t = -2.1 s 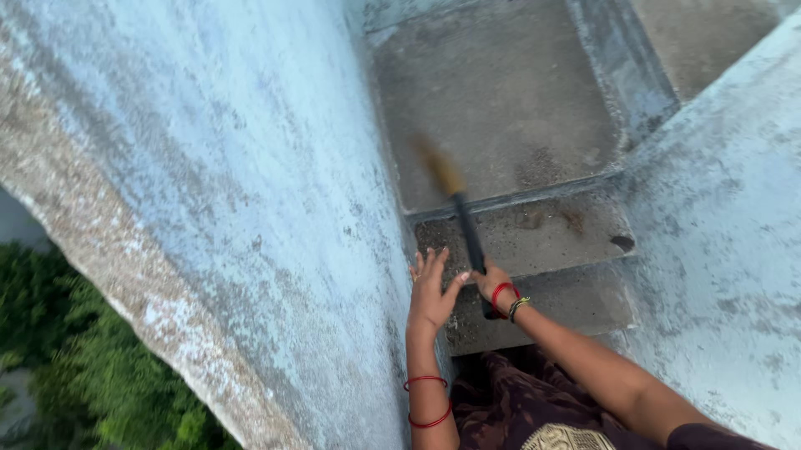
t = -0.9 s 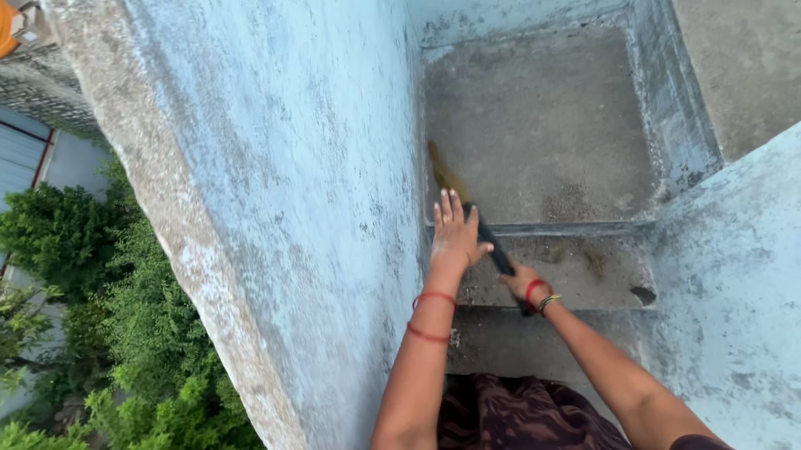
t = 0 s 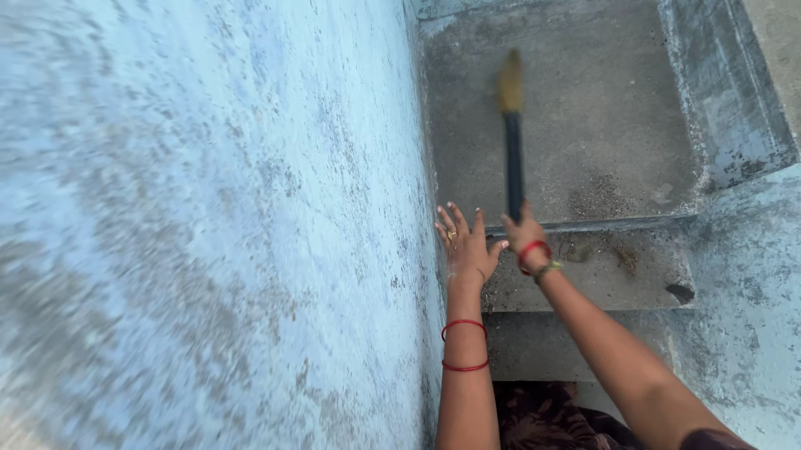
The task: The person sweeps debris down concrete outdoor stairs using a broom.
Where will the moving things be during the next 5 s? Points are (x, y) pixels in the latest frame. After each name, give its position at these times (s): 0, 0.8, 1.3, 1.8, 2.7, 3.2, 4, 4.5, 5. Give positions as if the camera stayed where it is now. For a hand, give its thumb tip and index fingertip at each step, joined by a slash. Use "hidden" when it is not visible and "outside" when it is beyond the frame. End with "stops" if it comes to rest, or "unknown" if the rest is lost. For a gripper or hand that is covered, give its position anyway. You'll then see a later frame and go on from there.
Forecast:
grass broom with black handle: (513, 135) (480, 101) (614, 116) (487, 266) (570, 274) (540, 278) (610, 335) (569, 269) (646, 352)
left hand: (506, 243)/(477, 209) (511, 235)/(481, 208) (527, 225)/(495, 196) (537, 235)/(512, 195) (553, 287)/(530, 245) (550, 296)/(530, 253) (530, 307)/(506, 267) (527, 318)/(503, 276) (537, 326)/(510, 283)
right hand: (503, 216)/(530, 198) (508, 180)/(527, 162) (589, 177)/(590, 182) (511, 329)/(527, 303) (572, 354)/(586, 334) (551, 362)/(566, 336) (603, 444)/(619, 417) (576, 340)/(580, 323) (651, 419)/(630, 411)

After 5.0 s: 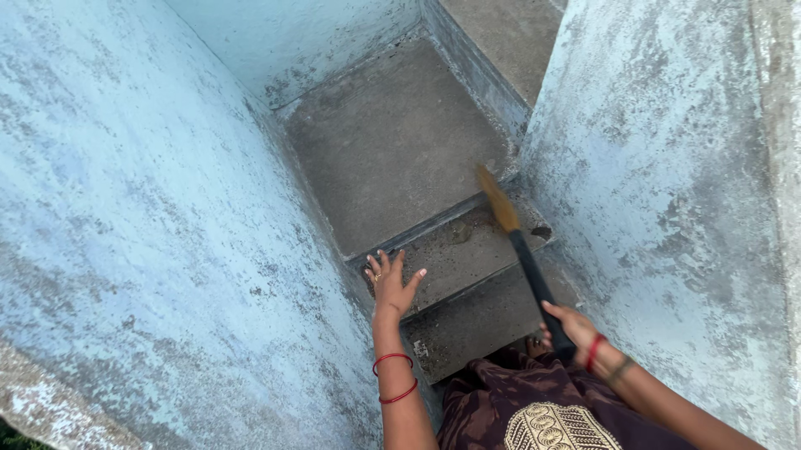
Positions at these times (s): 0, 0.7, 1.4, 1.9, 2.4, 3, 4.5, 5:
grass broom with black handle: (526, 257) (509, 257) (484, 245) (417, 247) (394, 241) (498, 146) (530, 211) (540, 240)
left hand: (426, 271)/(401, 252) (429, 275)/(405, 254) (420, 289)/(396, 271) (411, 297)/(386, 280) (414, 305)/(389, 290) (420, 312)/(397, 297) (456, 306)/(433, 282) (462, 308)/(439, 285)
right hand: (546, 303)/(542, 308) (538, 314)/(545, 297) (508, 301)/(516, 278) (459, 286)/(462, 266) (443, 284)/(448, 260) (502, 187)/(502, 196) (572, 277)/(575, 244) (600, 309)/(597, 274)

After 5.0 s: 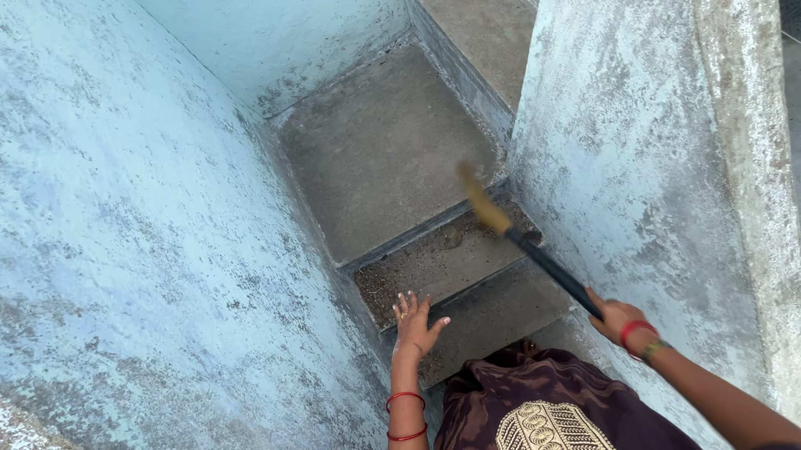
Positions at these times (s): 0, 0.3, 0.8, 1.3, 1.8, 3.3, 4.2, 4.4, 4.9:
grass broom with black handle: (529, 249) (538, 224) (531, 237) (499, 240) (503, 152) (418, 216) (466, 279) (460, 173) (403, 163)
left hand: (450, 319)/(428, 296) (453, 319)/(431, 295) (459, 321)/(437, 296) (457, 324)/(434, 300) (452, 340)/(425, 320) (443, 338)/(419, 328) (454, 336)/(429, 320) (457, 346)/(432, 330) (453, 362)/(428, 348)
right hand: (590, 318)/(587, 283) (588, 303)/(586, 267) (580, 299)/(573, 265) (554, 303)/(549, 267) (532, 212)/(541, 184) (493, 197)/(463, 193) (562, 274)/(530, 261) (544, 213)/(537, 187) (456, 191)/(448, 167)

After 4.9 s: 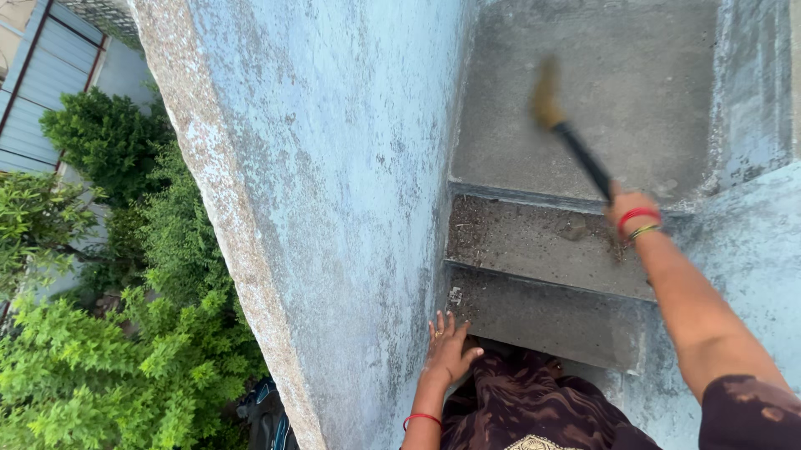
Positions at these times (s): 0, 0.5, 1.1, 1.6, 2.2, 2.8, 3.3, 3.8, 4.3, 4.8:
grass broom with black handle: (573, 143) (644, 248) (574, 275) (566, 301) (633, 236) (546, 276) (639, 292) (505, 300) (494, 305) (498, 310)
left hand: (483, 352)/(466, 321) (501, 349)/(485, 317) (521, 362)/(507, 325) (533, 370)/(520, 331) (417, 358)/(420, 335) (289, 412)/(208, 449) unknown
right hand: (602, 208)/(614, 180) (680, 355)/(703, 329) (626, 386)/(636, 352) (611, 399)/(626, 364) (647, 350)/(675, 328) (617, 373)/(628, 338) (636, 398)/(666, 385) (540, 399)/(558, 374) (515, 394)/(533, 370) (507, 391)/(527, 372)

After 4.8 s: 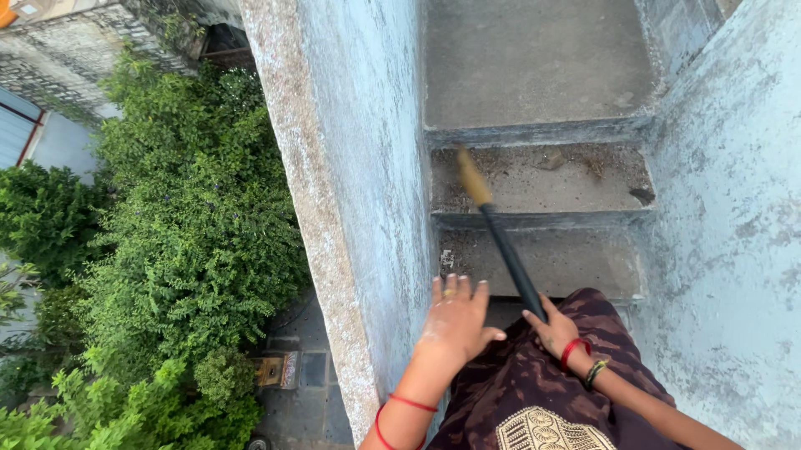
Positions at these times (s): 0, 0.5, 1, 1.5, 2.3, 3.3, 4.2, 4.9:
grass broom with black handle: (497, 233) (482, 230) (489, 224) (472, 220) (482, 215) (490, 218) (496, 252) (465, 259)
left hand: (503, 334)/(477, 279) (514, 324)/(494, 266) (511, 327)/(491, 267) (514, 324)/(491, 262) (512, 329)/(485, 267) stops
right hand: (526, 311)/(540, 291) (507, 303)/(514, 289) (507, 306)/(513, 292) (488, 292)/(483, 286) (481, 260)/(477, 268) (494, 282)/(490, 280) (522, 346)/(534, 322) (515, 353)/(527, 323)

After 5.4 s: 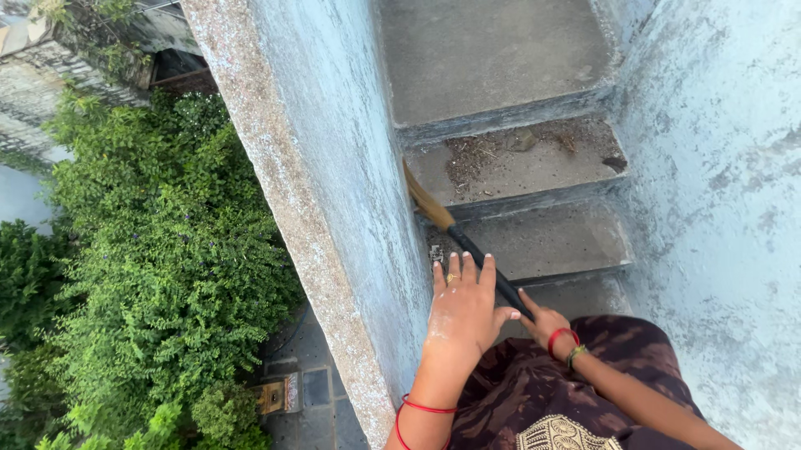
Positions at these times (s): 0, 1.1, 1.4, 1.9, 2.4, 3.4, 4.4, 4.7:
grass broom with black handle: (466, 244) (628, 224) (622, 234) (642, 224) (627, 214) (619, 211) (652, 248) (606, 257)
left hand: (517, 313)/(483, 254) (533, 330)/(494, 267) (528, 324)/(490, 264) (555, 300)/(513, 255) (587, 266)/(550, 233) (584, 272)/(542, 241) (565, 277)/(525, 250) (564, 279)/(525, 249)
right hand: (519, 317)/(522, 285) (638, 320)/(661, 302) (650, 327)/(669, 307) (654, 307)/(672, 284) (653, 293)/(665, 270) (659, 281)/(668, 255) (673, 330)/(691, 309) (664, 354)/(674, 321)

